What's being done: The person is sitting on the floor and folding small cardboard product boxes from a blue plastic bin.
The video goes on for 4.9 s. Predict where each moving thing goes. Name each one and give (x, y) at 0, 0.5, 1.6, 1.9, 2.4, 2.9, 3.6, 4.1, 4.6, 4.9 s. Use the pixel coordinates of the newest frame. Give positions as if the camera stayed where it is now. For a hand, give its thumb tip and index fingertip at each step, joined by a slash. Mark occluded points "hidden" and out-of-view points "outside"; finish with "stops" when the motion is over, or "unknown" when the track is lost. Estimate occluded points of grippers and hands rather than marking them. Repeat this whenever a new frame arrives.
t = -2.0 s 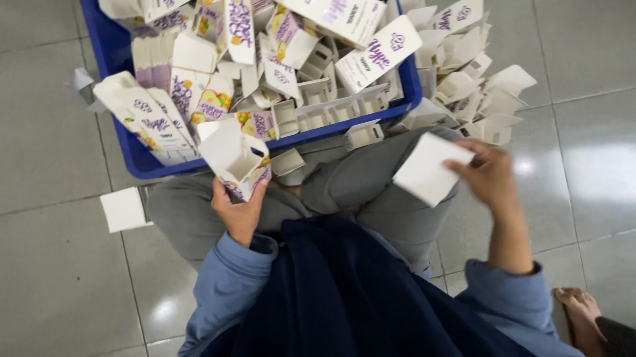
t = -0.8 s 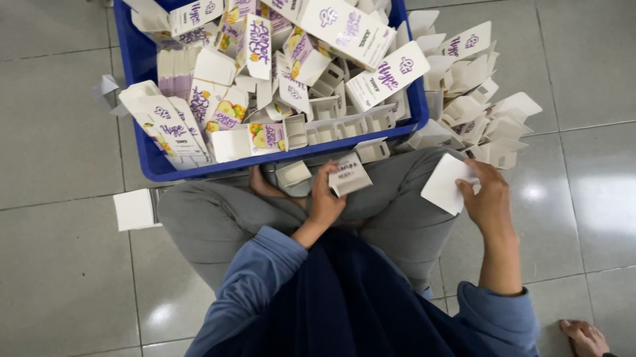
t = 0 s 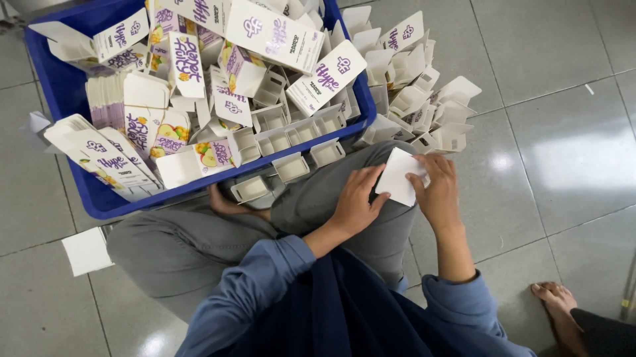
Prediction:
white insert card: (401, 177) (401, 178) (399, 181) (400, 183) (392, 205) (215, 246) (248, 229) (270, 217) (324, 207) (334, 215)
stack of flat white cards: hidden hidden hidden hidden (325, 187) (192, 294) (109, 249) (80, 257) stops
left hand: (388, 194)/(385, 162) (387, 193)/(385, 166) (386, 187)/(385, 164) (396, 162)/(396, 156) (302, 177)/(300, 167) (155, 263)/(159, 238) (82, 255)/(86, 257) (234, 207)/(240, 204) (322, 211)/(342, 206) (337, 215)/(353, 210)
right hand: (408, 175)/(415, 156) (407, 175)/(416, 157) (403, 184)/(413, 164) (404, 188)/(413, 173) (400, 201)/(396, 184) (229, 242)/(215, 229) (265, 235)/(255, 213) (278, 224)/(273, 203) (320, 248)/(339, 174) (331, 245)/(338, 185)

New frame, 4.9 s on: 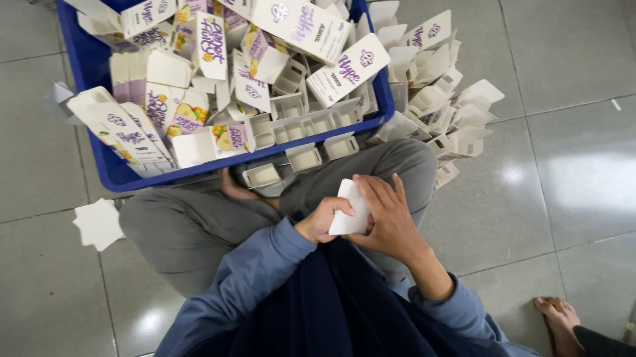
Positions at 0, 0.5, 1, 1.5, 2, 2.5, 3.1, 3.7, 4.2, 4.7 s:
white insert card: (349, 208) (397, 197) (397, 180) (401, 184) (428, 171) (403, 191) (403, 197) (412, 195) (300, 189) (275, 227)
left hand: (352, 208)/(368, 206) (396, 193)/(399, 164) (398, 162)/(398, 160) (385, 187)/(388, 173) (408, 169)/(401, 171) (395, 174)/(398, 170) (395, 183)/(397, 177) (396, 187)/(412, 174) (284, 188)/(281, 177) (253, 232)/(252, 225)
right hand: (344, 237)/(356, 178) (418, 190)/(409, 175) (414, 168)/(413, 165) (414, 193)/(408, 181) (420, 190)/(431, 180) (421, 185)/(415, 178) (414, 192)/(412, 189) (426, 192)/(423, 180) (313, 184)/(320, 167) (288, 216)/(293, 210)

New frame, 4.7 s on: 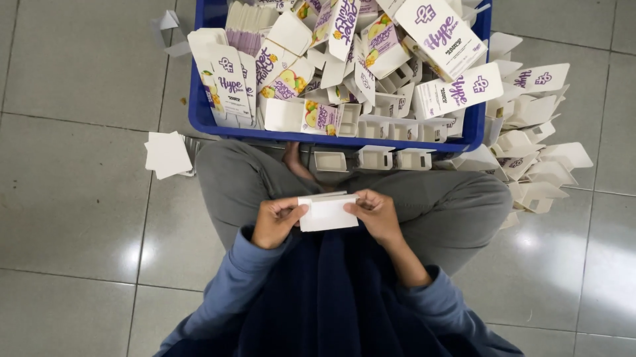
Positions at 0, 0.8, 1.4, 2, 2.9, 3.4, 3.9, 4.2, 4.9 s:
open printed carton: (330, 162) (330, 162) (330, 162) (324, 162) (337, 220) (344, 218) (346, 213) (335, 203) (337, 167)
white insert card: (328, 212) (370, 199) (453, 176) (443, 185) (350, 223) hidden hidden hidden hidden
white insert card: hidden (172, 137) (163, 158) stops
left hand: (306, 210)/(306, 203) (162, 149)/(149, 148) (300, 188)/(269, 167) (344, 167)/(308, 160) (339, 240)/(337, 191) (346, 239)/(350, 188) (352, 235)/(352, 182) (337, 232)/(342, 179) (326, 182)/(331, 156)
right hand: (344, 206)/(350, 202) (384, 190)/(383, 183) (463, 184)/(482, 176) (436, 203)/(467, 189) (377, 241)/(352, 230) (356, 220)/(347, 226) (354, 212)/(354, 223) (367, 209)/(361, 201) (350, 169)/(351, 169)

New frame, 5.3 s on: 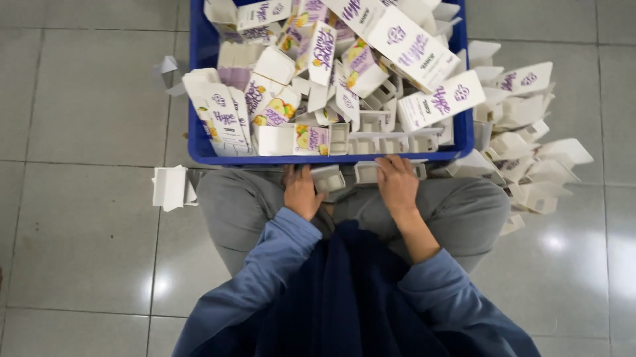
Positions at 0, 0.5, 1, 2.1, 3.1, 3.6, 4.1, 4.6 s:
white insert card: (169, 187) (169, 187) (150, 181) (373, 211) (409, 239) (423, 236) (391, 237) (396, 257)
left hand: (324, 194)/(308, 166) (150, 183)/(135, 179) (150, 192)/(145, 189) (360, 225)/(364, 225) (399, 237)/(400, 227) (373, 233)/(367, 228) (380, 229)/(380, 214) (356, 175)/(357, 157)
right hand: (380, 168)/(377, 161) (382, 165)/(379, 160) (378, 165)/(377, 157) (394, 213)/(393, 204) (420, 247)/(431, 235) (439, 237)/(441, 226) (402, 224)/(406, 222) (403, 250)/(401, 239)

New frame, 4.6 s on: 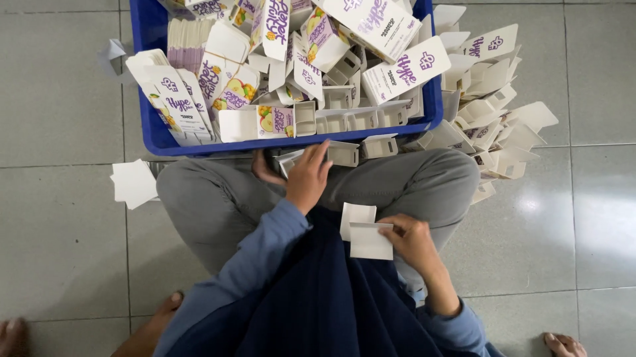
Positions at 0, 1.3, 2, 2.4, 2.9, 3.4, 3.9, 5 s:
open printed carton: (343, 154) (336, 142) (314, 140) (308, 146) (300, 157) (291, 154) (292, 149) (345, 157)
white insert card: (372, 241) (336, 194) (430, 174) (436, 171) (316, 158) (295, 159) hidden hidden
left hand: (331, 160)/(330, 141) (340, 177)/(333, 140) (327, 167)/(310, 133) (317, 172)/(300, 136) (316, 171)/(299, 139) (305, 165)/(286, 137) (302, 162)/(282, 138) (344, 199)/(308, 145)
right hand: (381, 234)/(379, 222) (346, 187)/(344, 182) (445, 181)/(434, 169) (439, 184)/(443, 166) (333, 172)/(309, 162) (301, 167)/(282, 147) (298, 147)/(277, 146) (361, 151)/(357, 144)

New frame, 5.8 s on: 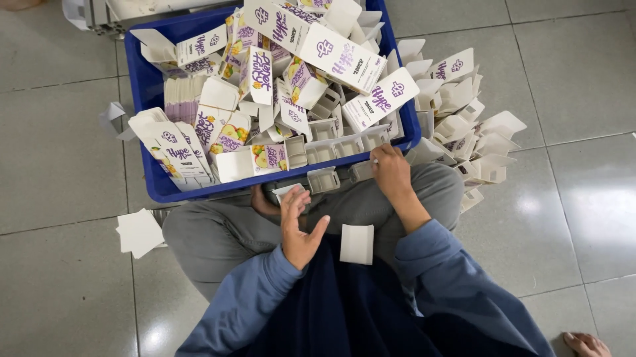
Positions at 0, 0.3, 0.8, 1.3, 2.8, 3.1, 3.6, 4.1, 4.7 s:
open printed carton: (363, 171) (366, 173) (323, 189) (278, 191) (257, 187) (257, 187) (284, 188) (286, 196) (280, 196)
white insert card: (357, 244) (357, 244) (357, 244) (354, 237) (427, 188) (427, 188) (339, 188) (296, 206) hidden
left hand: (327, 214)/(307, 190) (336, 214)/(319, 187) (332, 197)/(313, 176) (296, 189)/(267, 174) (279, 198)/(250, 178) (278, 197)/(249, 179) (291, 207)/(271, 178) (296, 202)/(277, 183) (292, 197)/(270, 183)
right hand: (376, 165)/(374, 161) (385, 163)/(384, 165) (374, 198)/(387, 197) (361, 228)/(367, 226) (424, 194)/(429, 170) (434, 203)/(435, 177) (360, 196)/(355, 176) (298, 213)/(286, 188) (288, 194)/(269, 201)

